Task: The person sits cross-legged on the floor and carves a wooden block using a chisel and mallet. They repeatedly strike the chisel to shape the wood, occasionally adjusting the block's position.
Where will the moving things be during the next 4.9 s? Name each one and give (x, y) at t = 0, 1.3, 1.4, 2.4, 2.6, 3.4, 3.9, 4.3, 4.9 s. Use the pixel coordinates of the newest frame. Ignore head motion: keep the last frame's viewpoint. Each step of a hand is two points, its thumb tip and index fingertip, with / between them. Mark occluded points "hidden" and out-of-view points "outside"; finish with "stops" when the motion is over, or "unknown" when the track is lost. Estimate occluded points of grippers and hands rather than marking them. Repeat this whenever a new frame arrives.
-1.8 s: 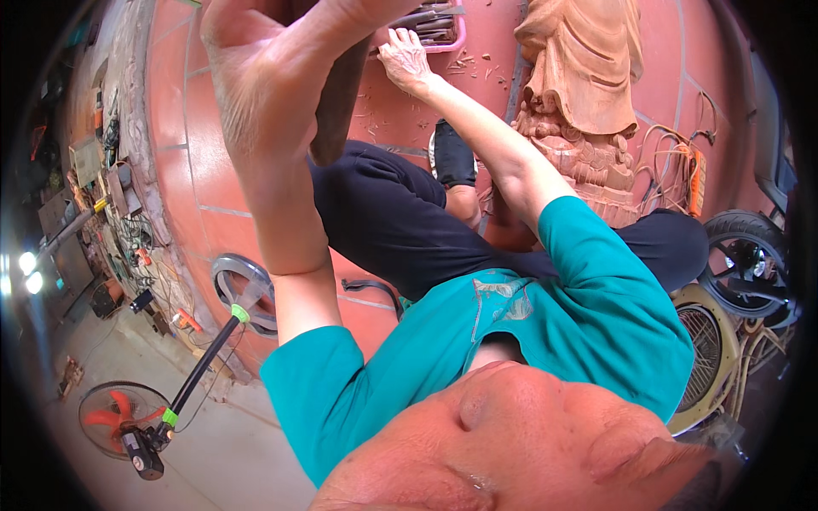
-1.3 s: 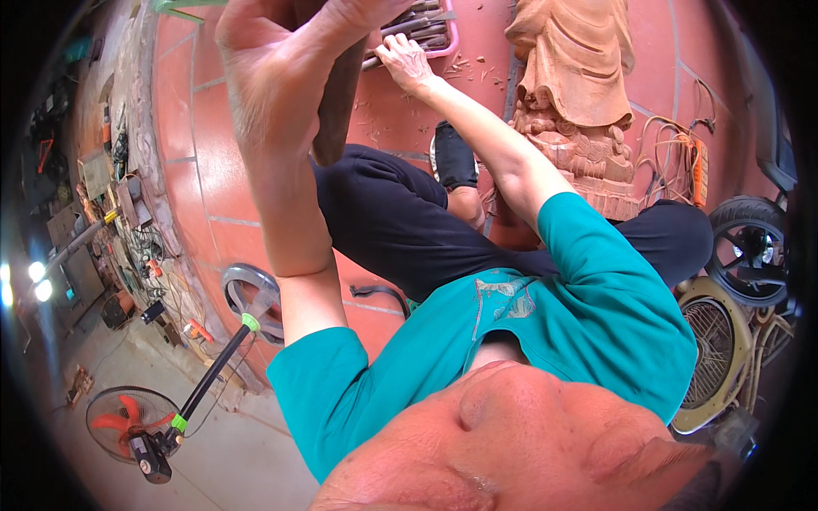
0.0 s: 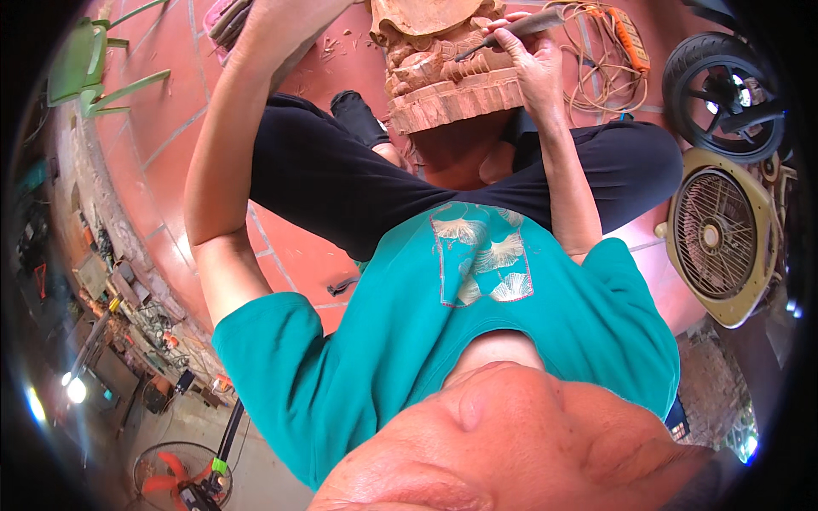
flat wooden mallet: (302, 51) (442, 4) (444, 6) (448, 10) stops
wooden-handled chisel: (509, 32) (484, 32) (484, 32) (485, 34) (484, 36) stops
left hand: outside (479, 21)/outside (471, 28)/outside (473, 31)/outside (458, 32)/outside (467, 41)/outside (457, 41)/outside (477, 35)/outside (461, 40)/outside
right hand: (497, 29)/(501, 16) (471, 35)/(482, 25) (469, 36)/(480, 25) (473, 38)/(482, 27) stops

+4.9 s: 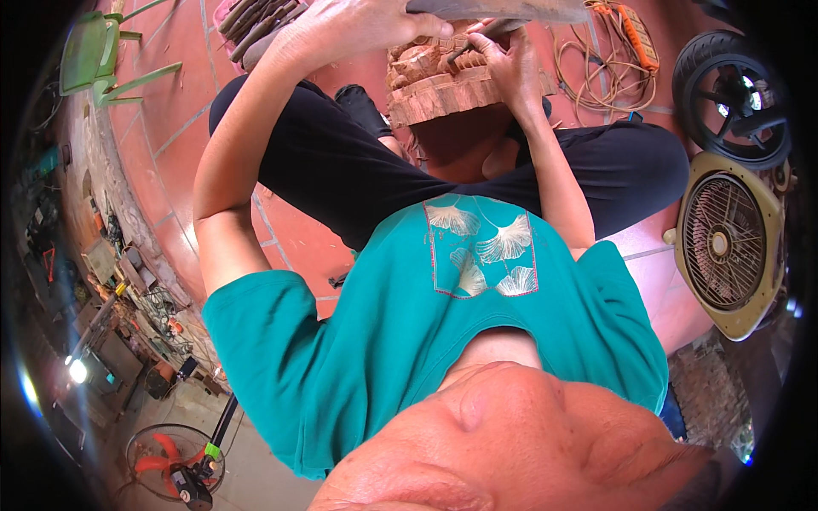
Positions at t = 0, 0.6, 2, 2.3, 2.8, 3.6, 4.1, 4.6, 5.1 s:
flat wooden mallet: (432, 6) (436, 5) (437, 12) (436, 10) (434, 14) (440, 21) (443, 19) (436, 14) (437, 14)
wooden-handled chisel: (486, 32) (483, 34) (483, 42) (484, 38) (485, 42) (484, 47) (488, 46) (493, 47) (498, 47)
left hand: (444, 30)/outside (452, 27)/outside (454, 39)/outside (447, 35)/outside (433, 31)/outside (447, 51)/outside (452, 45)/outside (449, 39)/outside (443, 34)/outside
right hand: (469, 34)/(481, 23) (467, 34)/(475, 27) (469, 45)/(472, 37) (469, 42)/(472, 33) (474, 44)/(480, 35) (477, 52)/(475, 41) (479, 53)/(478, 42) (484, 53)/(485, 43) (483, 53)/(485, 41)

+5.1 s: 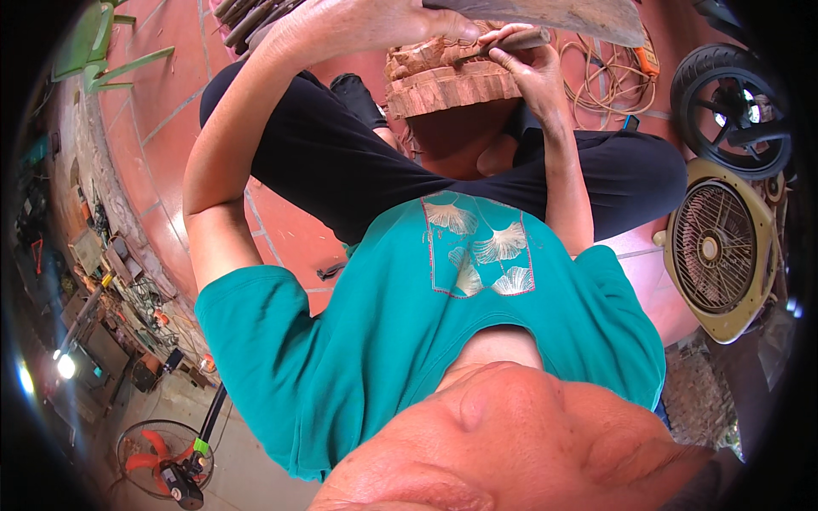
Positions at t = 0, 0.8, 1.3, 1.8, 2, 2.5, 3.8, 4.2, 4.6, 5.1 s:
flat wooden mallet: (452, 5) (456, 7) (455, 8) (467, 6) (456, 11) (453, 8) (459, 17) (458, 18) (456, 7) (485, 8)
wooden-handled chisel: (504, 43) (495, 37) (489, 37) (488, 33) (486, 36) (490, 38) (486, 45) (486, 43) (497, 41) (505, 41)
left hand: (457, 26)/outside (470, 27)/outside (469, 31)/outside (477, 27)/outside (464, 32)/outside (463, 30)/outside (460, 43)/outside (461, 41)/outside (438, 20)/outside (467, 24)/outside
right hand: (488, 48)/(491, 36) (481, 38)/(490, 27) (473, 40)/(482, 28) (469, 38)/(479, 26) (471, 37)/(481, 26) (473, 40)/(481, 30) (477, 46)/(484, 37) (476, 46)/(483, 37) (480, 44)/(487, 32) (487, 41)/(499, 29)

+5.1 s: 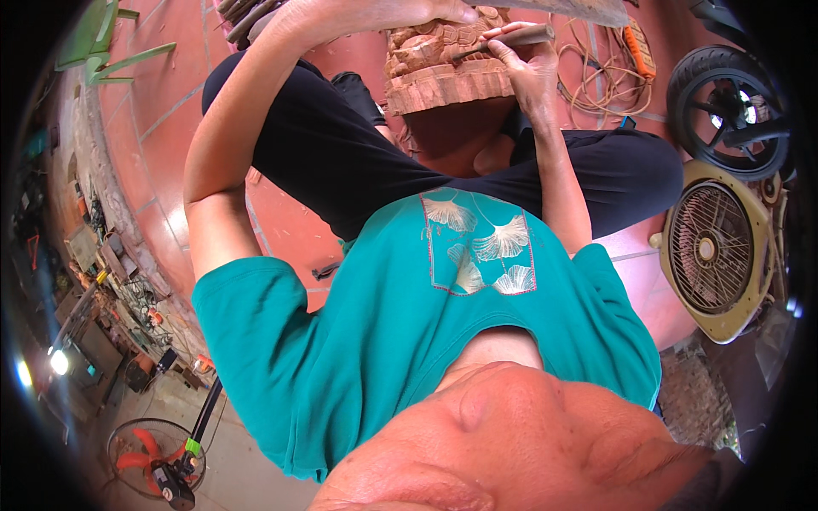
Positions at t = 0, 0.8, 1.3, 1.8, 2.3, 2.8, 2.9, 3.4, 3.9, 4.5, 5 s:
flat wooden mallet: (486, 3) (460, 8) (460, 16) (424, 15) (386, 16) (415, 2) outside outside (405, 7) stops
wooden-handled chisel: (504, 40) (494, 41) (488, 42) (499, 39) (526, 31) (499, 19) (499, 18) (492, 17) (495, 17) (507, 14) (535, 14)
left hand: (469, 18)/outside (465, 30)/outside (459, 36)/outside (457, 8)/outside outside outside outside outside outside outside outside
right hand: (486, 40)/(498, 28) (478, 44)/(484, 34) (479, 44)/(484, 34) (484, 37)/(493, 29) (514, 25)/(522, 18) (486, 20)/(493, 15) (487, 19)/(493, 15) (481, 16)/(493, 8) (481, 16)/(494, 6) (492, 12)/(511, 1) (512, 11)/(527, 7)

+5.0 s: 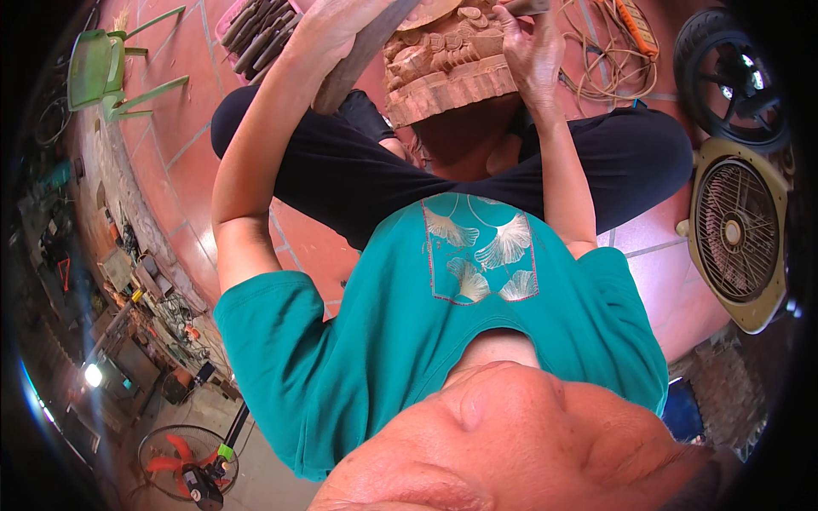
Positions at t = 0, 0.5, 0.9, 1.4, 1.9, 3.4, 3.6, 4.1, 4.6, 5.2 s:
flat wooden mallet: (371, 34) (371, 34) (371, 35) (364, 40) (343, 63) (269, 64) (401, 2) (261, 69) (329, 32) (409, 4)
wooden-handled chisel: (514, 8) (529, 8) (508, 9) (531, 6) (483, 18) (468, 17) (468, 15) (469, 16) stops
left hand: outside outside outside outside outside (454, 12)/outside (439, 14)/outside (445, 8)/outside (442, 10)/outside (435, 18)/outside
right hand: (491, 8)/(504, 2) (510, 6)/outside (490, 12)/outside (513, 7)/outside (472, 20)/(477, 4) (455, 16)/(473, 8) stops

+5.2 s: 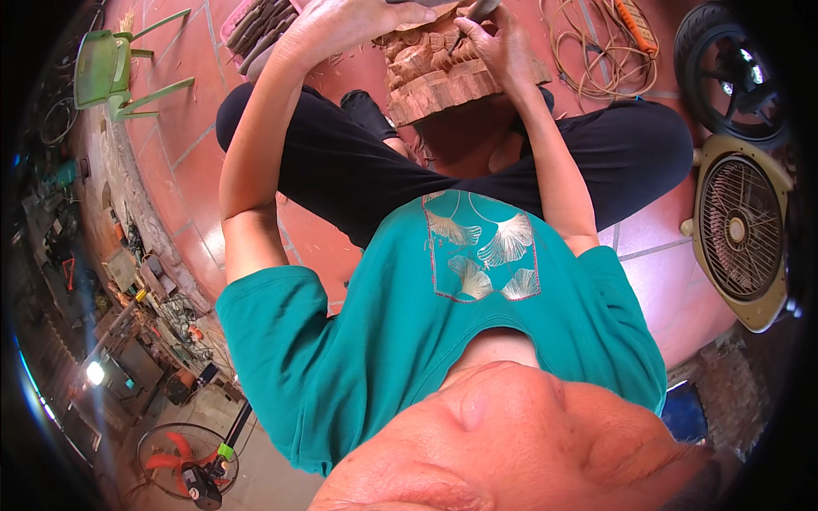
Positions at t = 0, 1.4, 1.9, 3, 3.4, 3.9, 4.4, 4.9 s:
flat wooden mallet: (406, 3) (430, 7) (410, 8) (413, 18) (425, 20) (425, 16) (433, 15) (424, 22)
wooden-handled chisel: (473, 17) (473, 23) (476, 26) (484, 38) (485, 42) (484, 37) (489, 39) (489, 44)
left hand: (431, 16)/outside (443, 19)/outside (431, 25)/outside (431, 37)/outside (442, 40)/outside (435, 37)/outside (443, 35)/outside (441, 46)/outside
right hand: (458, 19)/(470, 9) (460, 24)/(471, 18) (464, 27)/(480, 17) (468, 43)/(475, 31) (467, 46)/(474, 35) (468, 41)/(474, 31) (471, 44)/(475, 33) (474, 50)/(473, 37)

